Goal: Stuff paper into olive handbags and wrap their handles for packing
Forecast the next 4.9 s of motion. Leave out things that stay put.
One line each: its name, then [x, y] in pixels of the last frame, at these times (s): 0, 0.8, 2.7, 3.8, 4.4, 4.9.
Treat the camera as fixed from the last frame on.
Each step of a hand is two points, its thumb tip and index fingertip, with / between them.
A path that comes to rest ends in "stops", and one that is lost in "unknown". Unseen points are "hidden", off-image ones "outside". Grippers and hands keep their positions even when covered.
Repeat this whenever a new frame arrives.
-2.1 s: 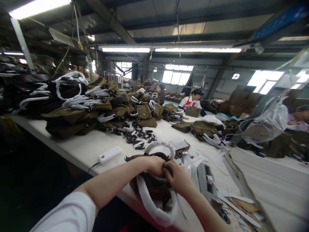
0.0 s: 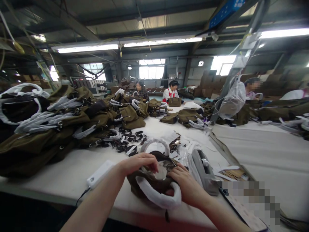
olive handbag with white-wrapped handles: [152, 180] [158, 187] [151, 185] [149, 190] [154, 186] [157, 185]
left hand: [153, 165]/[156, 172] [190, 183]/[183, 172] [118, 164]/[111, 172] [133, 164]/[132, 169] [140, 144]/[137, 156] [146, 143]/[142, 154]
right hand: [170, 192]/[166, 181] [185, 166]/[184, 177] unknown

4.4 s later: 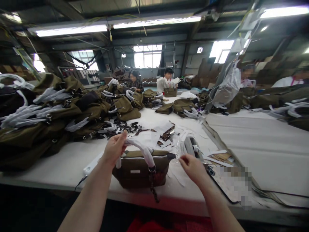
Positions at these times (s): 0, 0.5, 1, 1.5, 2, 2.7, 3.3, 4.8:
small translucent wrapping strip: [178, 161] [175, 164] [175, 153] [147, 150] [149, 149] [146, 153] [146, 156] [149, 144]
left hand: [128, 132]/[127, 144] [135, 131]/[132, 142] [137, 133]/[138, 142] [139, 140]/[141, 148] [144, 139]/[146, 147] [143, 146]/[143, 155] [141, 148]/[140, 160] [146, 152]/[148, 151]
right hand: [180, 160]/[180, 161] [180, 175]/[176, 173] [177, 168]/[177, 171] [144, 157]/[145, 160] [154, 149]/[153, 151] [142, 146]/[143, 150] [140, 144]/[144, 151] [143, 150]/[140, 155]

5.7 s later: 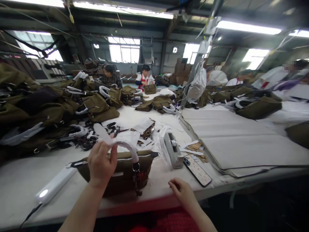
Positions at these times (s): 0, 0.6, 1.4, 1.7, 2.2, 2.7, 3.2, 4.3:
olive handbag with white-wrapped handles: [123, 173] [120, 170] [114, 174] stops
small translucent wrapping strip: [103, 134] [99, 141] [98, 149] stops
left hand: [115, 147]/[114, 142] [116, 153]/[102, 143] [154, 220]/[159, 220] [155, 222]/[161, 223] [153, 226]/[158, 227] [159, 231]/[165, 219] [159, 216]/outside [133, 179]/[135, 177]
right hand: [171, 182]/[170, 188] [178, 184]/[178, 180] [182, 183]/[181, 186] [179, 184]/[178, 185] [180, 186]/[179, 188] [187, 218]/[184, 222] [162, 218]/[155, 203] [141, 179]/[138, 185]

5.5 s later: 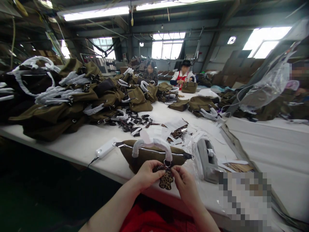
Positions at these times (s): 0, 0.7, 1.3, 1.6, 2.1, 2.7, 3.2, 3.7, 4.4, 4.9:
olive handbag with white-wrapped handles: [152, 158] [152, 158] [152, 158] [152, 158] [152, 158] [152, 158] [152, 158] [152, 158] [158, 162] [156, 162]
leopard-print bag charm: [166, 179] [166, 178] [165, 177] [165, 176] [165, 175] [170, 176] [168, 173] [167, 172] [170, 179] [170, 182]
left hand: [167, 172]/[167, 169] [165, 171]/[166, 169] [163, 169]/[166, 173] [163, 163]/[163, 167] [161, 162]/[163, 165] [167, 168]/[171, 170] [165, 162]/[165, 164] [165, 158]/[164, 159] unknown
right hand: [172, 169]/[172, 175] [173, 171]/[172, 165] [169, 172]/[169, 159] [169, 171]/[168, 159] [170, 169]/[169, 160] [169, 163]/[168, 168] [172, 162]/[171, 166] [177, 162]/[177, 165] [184, 167]/[181, 175] [179, 172]/[179, 184]

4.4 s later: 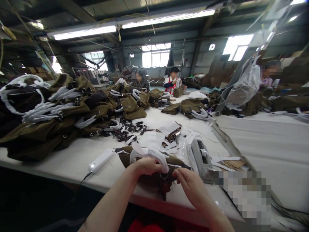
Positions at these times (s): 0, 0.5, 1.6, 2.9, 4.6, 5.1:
right hand: [175, 171]/[174, 180] [171, 176]/[172, 189] [170, 167]/[171, 177] [165, 188]/[165, 189] [186, 160]/[184, 166] [151, 143]/[150, 142]

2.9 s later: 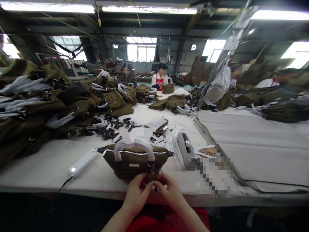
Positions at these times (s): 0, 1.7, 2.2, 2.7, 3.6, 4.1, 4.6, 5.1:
white tissue paper sheet: [141, 134] [141, 134] [136, 136] [148, 123] [127, 190] [115, 199] [129, 200] [136, 196]
left hand: [151, 181]/[150, 177] [149, 184]/[144, 191] unknown
right hand: [155, 181]/[154, 182] [173, 152]/[171, 157] [139, 139]/[139, 137] [154, 119]/[152, 116] [140, 221]/[132, 226] [149, 184]/[150, 179] [155, 185]/[152, 182] [160, 184]/[162, 186]

